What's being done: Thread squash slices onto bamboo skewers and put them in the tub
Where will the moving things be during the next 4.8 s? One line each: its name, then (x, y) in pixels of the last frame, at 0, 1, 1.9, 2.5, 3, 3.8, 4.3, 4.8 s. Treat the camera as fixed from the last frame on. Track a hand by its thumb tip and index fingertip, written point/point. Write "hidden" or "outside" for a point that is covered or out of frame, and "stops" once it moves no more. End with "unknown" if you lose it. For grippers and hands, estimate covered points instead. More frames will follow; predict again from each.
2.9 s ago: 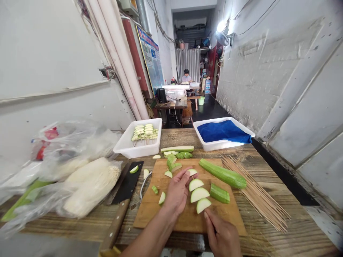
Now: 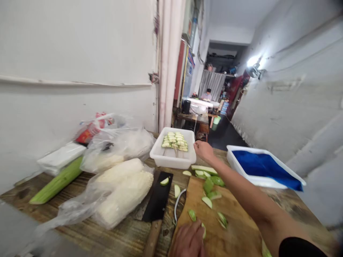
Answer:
stack of sliced squash: outside outside outside (250, 229) (241, 221) (239, 220) (242, 226) (242, 226)
left hand: (199, 240)/(207, 228) (205, 250)/(213, 238) outside (269, 247)/(257, 225) (248, 241)/(240, 205) (240, 230)/(231, 221) (235, 217)/(234, 212) (233, 218)/(233, 209)
right hand: (195, 149)/(196, 145) outside outside outside outside outside outside outside

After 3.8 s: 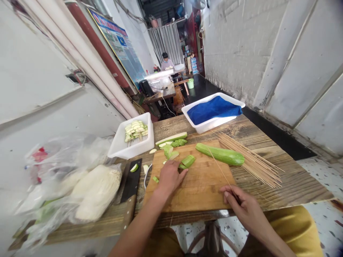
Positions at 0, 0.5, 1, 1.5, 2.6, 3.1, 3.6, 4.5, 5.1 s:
bamboo skewer: (221, 172) (203, 180) (191, 181) (187, 184) (187, 185) (186, 184) (188, 185) (192, 178) (195, 177)
half-moon squash slice: hidden (177, 163) (176, 165) (173, 166) (175, 168) (179, 169) (180, 170) (194, 179) (196, 178)
left hand: (187, 169)/(183, 166) (172, 164)/(178, 160) (173, 165)/(175, 158) (170, 165)/(172, 164) (173, 168)/(174, 166) (176, 169)/(177, 167) (177, 167)/(178, 167) (192, 174)/(195, 174) (191, 174)/(194, 174)
right hand: (226, 192)/(220, 191) (215, 200)/(207, 192) (200, 200)/(196, 193) (196, 201)/(192, 195) (196, 201)/(191, 196) (193, 200)/(189, 195) (194, 199)/(189, 193) (194, 188)/(190, 190) (200, 193)/(196, 193)

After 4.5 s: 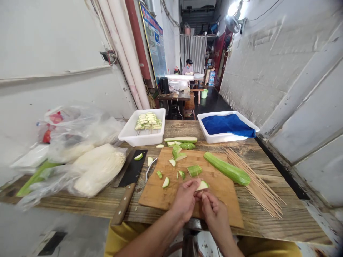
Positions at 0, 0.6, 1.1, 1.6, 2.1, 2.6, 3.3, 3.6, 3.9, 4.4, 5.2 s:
bamboo skewer: (200, 184) (202, 183) (210, 180) (209, 181) (210, 181) (209, 182) (203, 185) (200, 183) stops
half-moon squash slice: (202, 186) (203, 185) (213, 187) (211, 189) (212, 189) (211, 190) (207, 193) (206, 194) stops
left hand: (202, 180)/(203, 181) (202, 180)/(203, 181) (185, 166)/(186, 160) (179, 158)/(182, 155) (186, 162)/(184, 161) (186, 160)/(187, 149) (186, 157)/(185, 156) stops
right hand: (202, 195)/(195, 195) (205, 201)/(199, 200) (214, 197)/(208, 197) (213, 197)/(206, 197) (213, 198)/(207, 197) (213, 198)/(206, 198) (210, 201)/(203, 200) (209, 202)/(202, 201) stops

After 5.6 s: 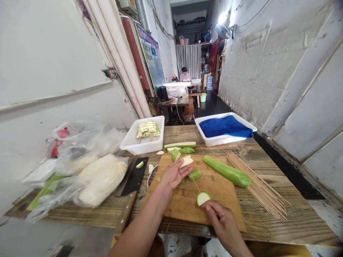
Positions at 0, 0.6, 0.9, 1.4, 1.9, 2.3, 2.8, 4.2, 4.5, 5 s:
large half-moon squash slice: (186, 162) (187, 163) (187, 163) (186, 162) (186, 162) (187, 162) (187, 164) (191, 167) (191, 168) (193, 169)
left hand: (184, 161)/(186, 159) (184, 161)/(186, 159) (185, 161)/(186, 159) (184, 160)/(184, 158) (184, 160)/(184, 158) (184, 161)/(185, 159) (184, 161)/(186, 160) (189, 162)/(191, 161) (189, 163)/(191, 163) (190, 165)/(192, 164)

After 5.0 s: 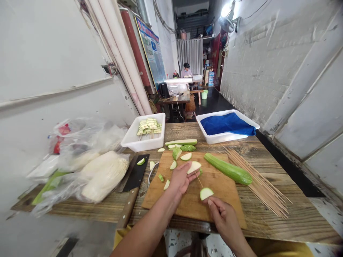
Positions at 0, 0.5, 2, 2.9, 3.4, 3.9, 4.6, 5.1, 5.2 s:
bamboo skewer: (201, 183) (201, 184) (210, 180) (213, 179) (212, 178) stops
half-moon squash slice: (206, 193) (206, 193) (213, 188) (215, 185) (214, 187) stops
large half-moon squash slice: (194, 167) (194, 167) (209, 178) (212, 175) (211, 176) stops
left hand: (191, 163)/(193, 162) (192, 163)/(193, 162) (191, 161)/(193, 155) (194, 178)/(192, 176) (190, 178)/(189, 171) (184, 174)/(185, 162) (177, 157)/(174, 154) (173, 157)/(171, 154) (171, 158)/(169, 154)
right hand: (209, 200)/(202, 201) (208, 200)/(202, 200) (214, 196)/(208, 197) (216, 194)/(211, 193) (216, 194)/(208, 194) stops

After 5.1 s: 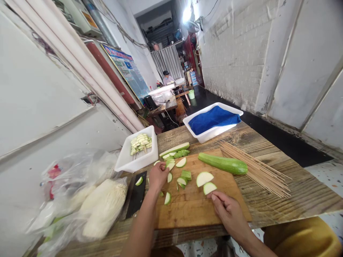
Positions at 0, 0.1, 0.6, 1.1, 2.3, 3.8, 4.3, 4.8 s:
bamboo skewer: (206, 181) (206, 180) (205, 181) (205, 181) (202, 183) (193, 191) stops
half-moon squash slice: (210, 188) (209, 188) (209, 188) (209, 189) (206, 191) (200, 201) stops
large half-moon squash slice: (204, 178) (204, 178) (203, 179) (203, 179) (200, 181) (192, 192) stops
left hand: (168, 167)/(166, 164) (166, 169)/(164, 165) (171, 162)/(170, 158) (187, 154)/(178, 153) (171, 173)/(171, 167) (173, 170)/(173, 170) stops
right hand: (212, 196)/(207, 198) (211, 196)/(207, 198) (211, 196)/(207, 199) (213, 196)/(208, 200) (208, 198)/(205, 199) (203, 208)/(199, 208) stops

